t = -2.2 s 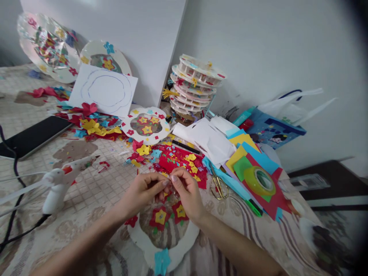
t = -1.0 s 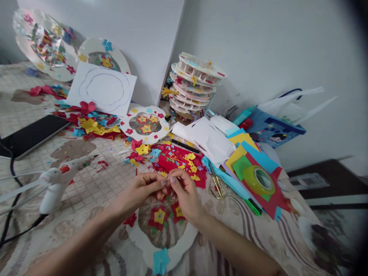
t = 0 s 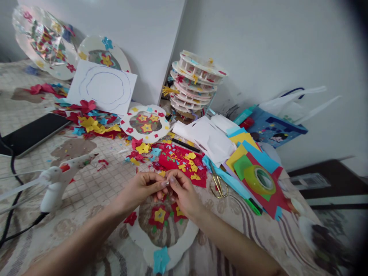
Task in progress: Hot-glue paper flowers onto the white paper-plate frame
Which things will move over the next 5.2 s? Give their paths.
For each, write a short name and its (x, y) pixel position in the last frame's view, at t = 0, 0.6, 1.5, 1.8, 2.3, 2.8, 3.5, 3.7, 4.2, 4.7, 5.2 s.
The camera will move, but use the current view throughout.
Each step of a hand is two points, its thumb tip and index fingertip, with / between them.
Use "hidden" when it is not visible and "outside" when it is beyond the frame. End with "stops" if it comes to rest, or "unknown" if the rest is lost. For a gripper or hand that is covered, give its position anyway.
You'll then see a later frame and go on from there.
left hand: (170, 184)/(168, 191) (170, 185)/(168, 188) (171, 184)/(169, 189) (170, 182)/(169, 187) (165, 180)/(164, 186) (165, 178)/(167, 182) (165, 178)/(166, 183) (164, 178)/(165, 182) (160, 171)/(163, 175) (163, 176)/(166, 170) (91, 187)/(97, 173)
right hand: (172, 176)/(170, 182) (172, 177)/(170, 182) (172, 177)/(171, 182) (172, 176)/(170, 180) (171, 179)/(166, 178) (172, 175)/(168, 176) (172, 176)/(169, 177) (172, 175)/(170, 176) (169, 178)/(168, 180) (168, 181)/(171, 189) (196, 172)/(195, 186)

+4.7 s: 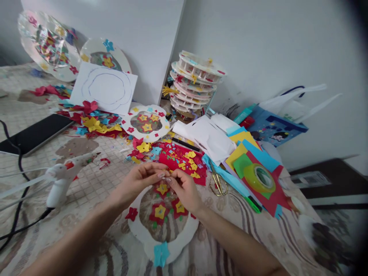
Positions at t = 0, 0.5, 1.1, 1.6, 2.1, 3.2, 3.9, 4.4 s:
white hot glue gun: (63, 176) (63, 176) (63, 176) (42, 169) (76, 168) (87, 172) stops
left hand: (163, 173)/(166, 168) (94, 183)/(100, 170) outside (37, 177)/(23, 182) (66, 176)/(64, 173) outside (56, 134)/(40, 118) (6, 133)/(3, 126)
right hand: (167, 178)/(171, 186) (195, 170)/(195, 183) (212, 189)/(211, 202) (211, 180)/(210, 192) (214, 184)/(212, 195) stops

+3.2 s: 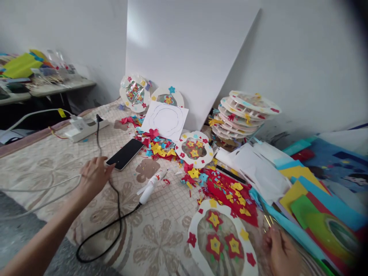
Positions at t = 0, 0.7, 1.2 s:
left hand: (115, 164)/(109, 159) (137, 154)/(128, 142) (115, 152)/(112, 146)

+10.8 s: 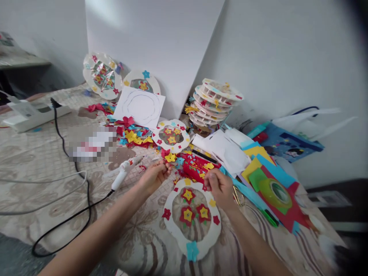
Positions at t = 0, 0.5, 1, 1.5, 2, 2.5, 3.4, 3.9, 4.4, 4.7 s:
left hand: (169, 170)/(165, 165) (168, 167)/(162, 163) (169, 169)/(161, 166) (169, 169)/(162, 168) (168, 167)/(162, 165) (171, 176)/(166, 172) (174, 202)/(169, 208) (171, 190)/(166, 204) (168, 179)/(166, 206) (173, 186)/(173, 205)
right hand: (209, 175)/(206, 182) (179, 163)/(177, 165) (178, 161)/(175, 164) (181, 159)/(181, 162) (178, 161)/(176, 162) (182, 164)/(180, 165) (169, 198)/(182, 204) (168, 215)/(164, 193) (165, 237)/(165, 195) (178, 229)/(171, 191)

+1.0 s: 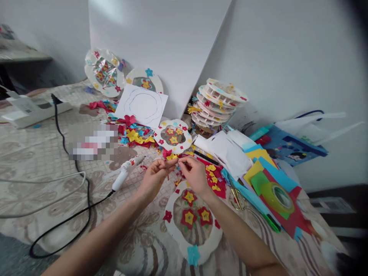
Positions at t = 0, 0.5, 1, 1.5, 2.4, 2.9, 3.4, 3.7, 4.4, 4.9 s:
left hand: (171, 170)/(163, 168) (171, 170)/(164, 169) (170, 169)/(164, 166) (173, 178)/(168, 174) (176, 205)/(171, 211) (173, 192)/(168, 206) (171, 182)/(168, 209) (175, 189)/(174, 208) (172, 196)/(173, 193) (162, 200)/(166, 203)
right hand: (181, 162)/(178, 165) (183, 160)/(183, 164) (180, 162)/(178, 163) (184, 165)/(182, 167) (171, 200)/(183, 207) (170, 219)/(166, 195) (166, 242)/(166, 198) (181, 234)/(172, 193) (177, 227)/(171, 194) (170, 232)/(165, 200)

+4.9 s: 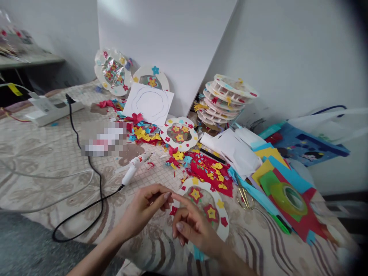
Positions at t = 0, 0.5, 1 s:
left hand: (170, 195)/(173, 199) (109, 177)/(109, 177) (88, 165)/(94, 154)
right hand: (178, 227)/(173, 196) (143, 263)/(150, 264) (140, 254)/(145, 259)

